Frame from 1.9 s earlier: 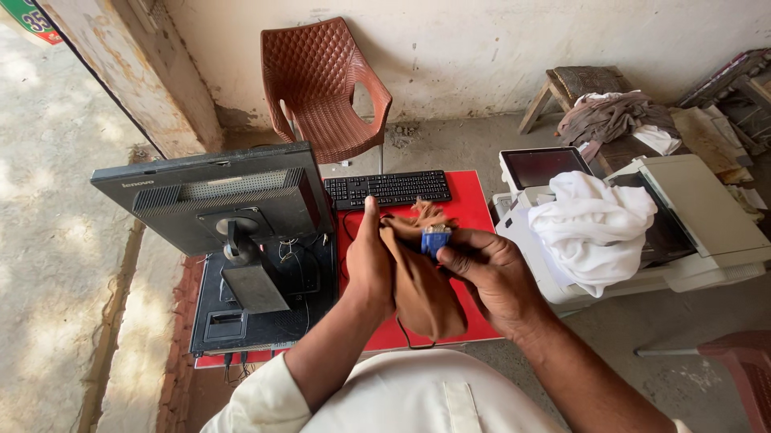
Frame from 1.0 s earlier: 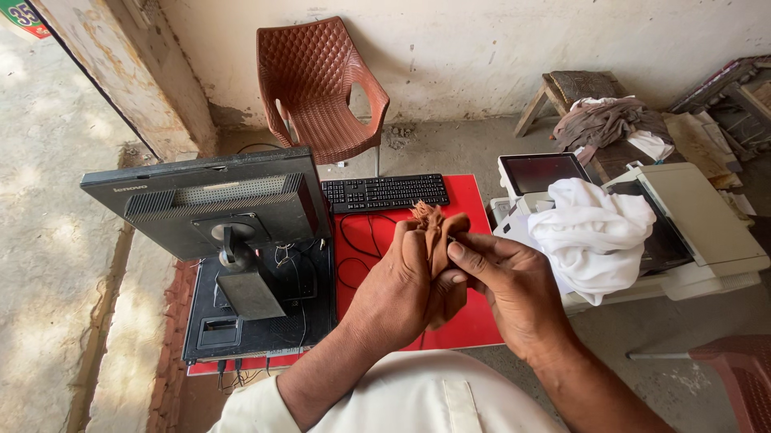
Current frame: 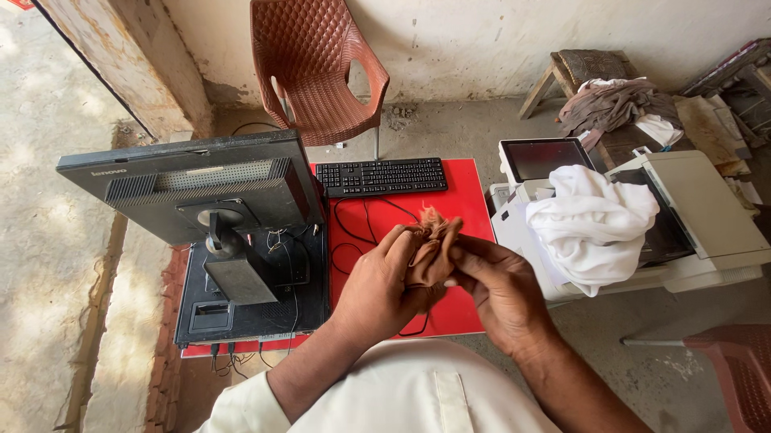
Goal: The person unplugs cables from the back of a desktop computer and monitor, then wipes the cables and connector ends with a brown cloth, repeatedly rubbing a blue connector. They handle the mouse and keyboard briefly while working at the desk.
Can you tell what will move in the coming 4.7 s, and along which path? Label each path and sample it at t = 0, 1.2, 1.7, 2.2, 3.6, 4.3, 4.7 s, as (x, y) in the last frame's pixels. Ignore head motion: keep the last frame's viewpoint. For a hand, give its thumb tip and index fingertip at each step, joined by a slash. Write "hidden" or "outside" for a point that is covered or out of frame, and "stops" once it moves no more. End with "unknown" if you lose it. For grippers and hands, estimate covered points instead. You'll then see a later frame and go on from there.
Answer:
brown cloth: (431, 250) (440, 282) (428, 251) (424, 283) (425, 247) (429, 277) (432, 284)
left hand: (441, 284)/(423, 239) (439, 258)/(444, 231) (431, 258)/(426, 231) (424, 249)/(431, 234) (435, 251)/(430, 228) (442, 288)/(433, 273) (452, 277)/(443, 261)
right hand: (462, 252)/(449, 239) (450, 285)/(448, 257) (451, 283)/(449, 254) (447, 280)/(444, 253) (453, 267)/(457, 243) (483, 249)/(489, 234) (454, 263)/(447, 243)

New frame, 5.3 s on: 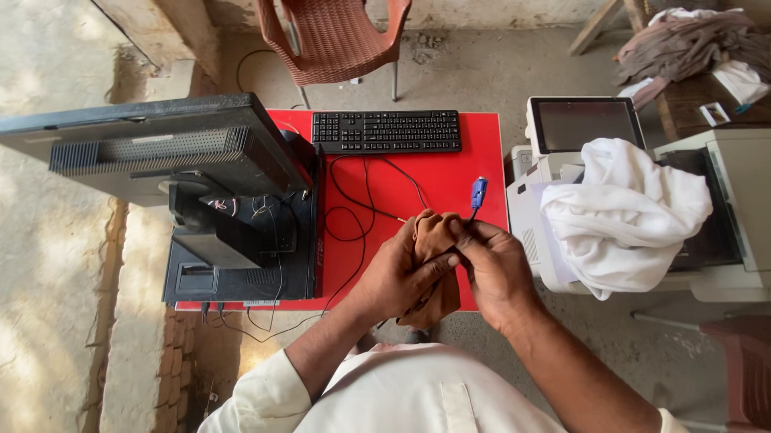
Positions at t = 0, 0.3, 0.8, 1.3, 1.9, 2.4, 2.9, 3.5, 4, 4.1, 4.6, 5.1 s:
brown cloth: (432, 253) (427, 273) (439, 254) (445, 233) (460, 220) (454, 217) (447, 218) (457, 202) (444, 214) (480, 212) (489, 258) (549, 200)
black VGA cable with blue connectors: (476, 207) (478, 223) (505, 201) (511, 210) (522, 209) (523, 200) (514, 195) (529, 204) (511, 208) (548, 198) (564, 198) (620, 185)
left hand: (454, 261)/(441, 218) (440, 269)/(450, 243) (462, 248)/(457, 225) (462, 249)/(453, 236) (464, 258)/(450, 237) (456, 255)/(444, 231) (468, 242)/(450, 233) (455, 212)/(454, 179) (444, 221)/(447, 193) (471, 242)/(468, 209) (503, 234)/(501, 240) (567, 214)/(551, 203)
right hand: (460, 222)/(451, 224) (515, 182)/(504, 188) (473, 216)/(473, 216) (482, 218)/(485, 212) (485, 210)/(488, 215) (479, 206)/(488, 222) (476, 205)/(485, 220) (496, 202)/(500, 207) (528, 193)/(531, 198) (521, 197)/(522, 201) (592, 181)/(591, 184) (582, 190)/(580, 196)

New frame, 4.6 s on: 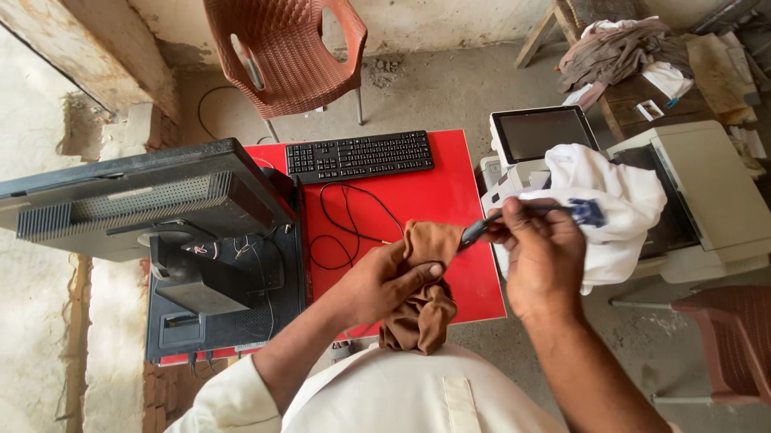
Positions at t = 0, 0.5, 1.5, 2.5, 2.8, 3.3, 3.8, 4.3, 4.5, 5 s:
brown cloth: (424, 286) (471, 227) (451, 273) (427, 246) (441, 257) (455, 236) (446, 292) (452, 286) (458, 288) (436, 289)
black VGA cable with blue connectors: (484, 225) (535, 209) (503, 208) (466, 228) (472, 288) (474, 247) (463, 263) (472, 254) (471, 264) (468, 263)
left hand: (434, 262)/(436, 267) (487, 240)/(475, 229) (459, 258)/(462, 273) (419, 195)/(436, 200) (444, 206)/(461, 210) (459, 248)/(453, 209) (458, 244)/(460, 241) (460, 259)/(469, 237) (469, 251)/(480, 245) (432, 242)/(441, 230)
right hand: (506, 208)/(507, 210) (501, 216)/(502, 221) (520, 165)/(496, 187) (471, 240)/(460, 274) (456, 259)/(461, 292) (468, 255)/(475, 265) (463, 276)/(477, 277) (476, 267)/(478, 279) (470, 279)/(485, 282) (475, 270)/(483, 267)

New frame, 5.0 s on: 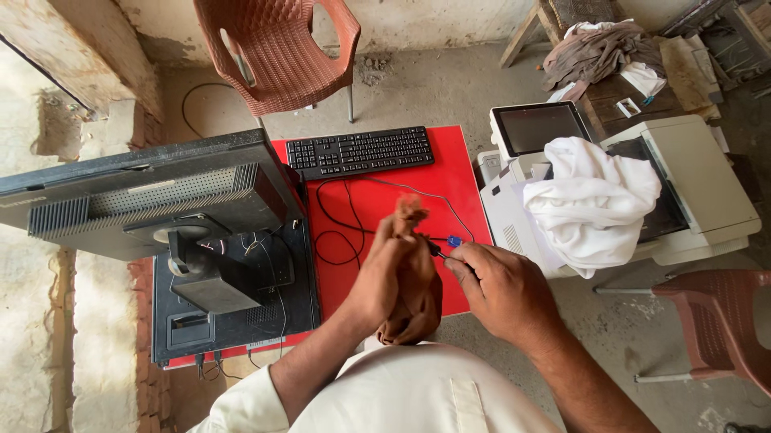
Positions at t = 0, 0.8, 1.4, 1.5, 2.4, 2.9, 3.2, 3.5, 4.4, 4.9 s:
brown cloth: (412, 283) (411, 283) (410, 281) (413, 276) (410, 277) (404, 259) (405, 263) (401, 254) (412, 275) (391, 248)
black VGA cable with blue connectors: (443, 256) (428, 260) (428, 260) (438, 257) (428, 255) (434, 257) (433, 258) (425, 240) (432, 255) (435, 260)
left hand: (407, 236)/(417, 223) (400, 236)/(417, 235) (398, 230)/(399, 221) (407, 245)/(394, 220) (407, 235)/(414, 233) (427, 260)/(429, 252) (428, 262)/(423, 266) (423, 264)/(411, 248) (421, 250)/(415, 250) (408, 256)/(408, 253)
right hand: (450, 263)/(458, 260) (432, 264)/(438, 263) (423, 263)/(421, 276) (426, 257)/(421, 274) (428, 266)/(423, 285) (434, 269)/(434, 271) (437, 271)/(449, 262) (436, 272)/(434, 255) (436, 268)/(439, 250) (432, 266)/(433, 251)

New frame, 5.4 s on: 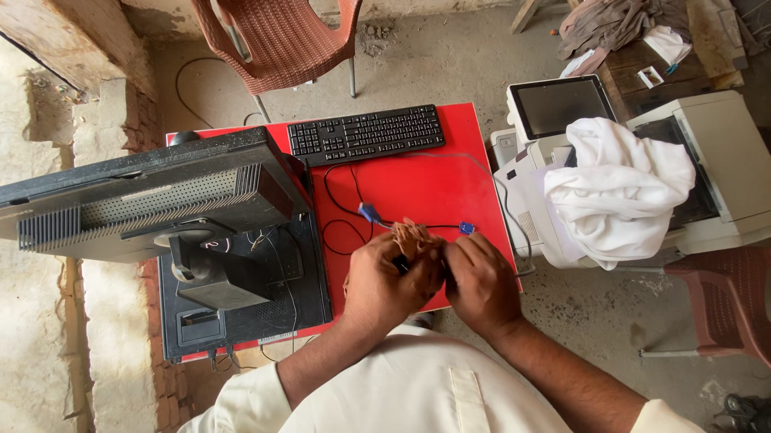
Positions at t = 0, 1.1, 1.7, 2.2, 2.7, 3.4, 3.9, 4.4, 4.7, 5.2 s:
brown cloth: (412, 241) (411, 225) (420, 242) (403, 228) (406, 243) (394, 269) (382, 221) (395, 238) (383, 224) (392, 242)
black VGA cable with blue connectors: (441, 247) (443, 247) (454, 246) (426, 229) (427, 256) (446, 242) (441, 273) stops
left hand: (424, 249)/(421, 247) (430, 243)/(433, 253) (437, 250)/(433, 261) (432, 234)/(429, 239) (409, 216)/(415, 219) (386, 235)/(396, 234) (406, 235)/(406, 231) (414, 241)/(412, 227) (412, 237)/(408, 224) (423, 250)/(396, 239)
right hand: (455, 265)/(448, 253) (456, 238)/(444, 256) (458, 251)/(461, 240) (436, 255)/(437, 243) (428, 273)/(434, 266) (449, 257)/(445, 232) (437, 243)/(434, 227) (439, 238)/(435, 222) (433, 242)/(433, 221) (426, 250)/(430, 227)

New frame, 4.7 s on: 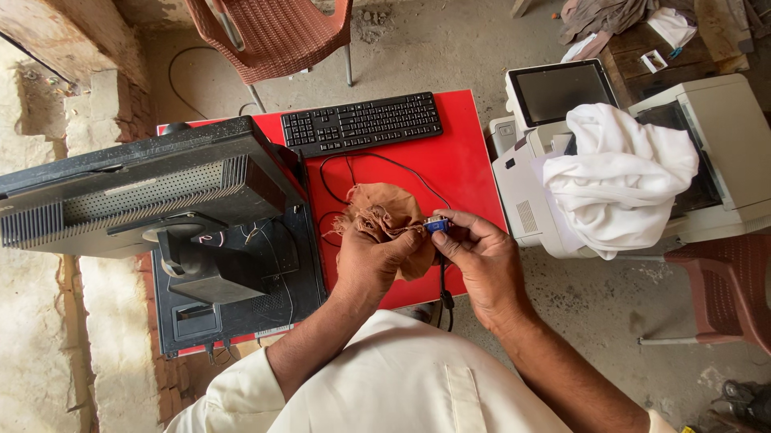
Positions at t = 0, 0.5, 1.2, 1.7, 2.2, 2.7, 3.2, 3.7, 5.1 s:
brown cloth: (385, 219) (396, 237) (409, 235) (333, 224) (340, 225) (347, 227) (344, 230) hidden (344, 231)
black VGA cable with blue connectors: (442, 265) (442, 264) (449, 262) (446, 231) (445, 235) (445, 237) (445, 234) stops
left hand: (416, 231)/(411, 218) (427, 245)/(399, 234) (424, 252)/(415, 223) (411, 224)/(409, 215) (415, 242)/(424, 224) (412, 241)/(428, 225) (413, 236)/(428, 220) (411, 235)/(426, 220) (407, 235)/(418, 212)
right hand: (437, 236)/(436, 215) (430, 245)/(433, 220) (443, 233)/(446, 208) (438, 234)/(452, 210) (435, 240)/(433, 218) (432, 241)/(445, 214) (432, 233)/(452, 213) stops

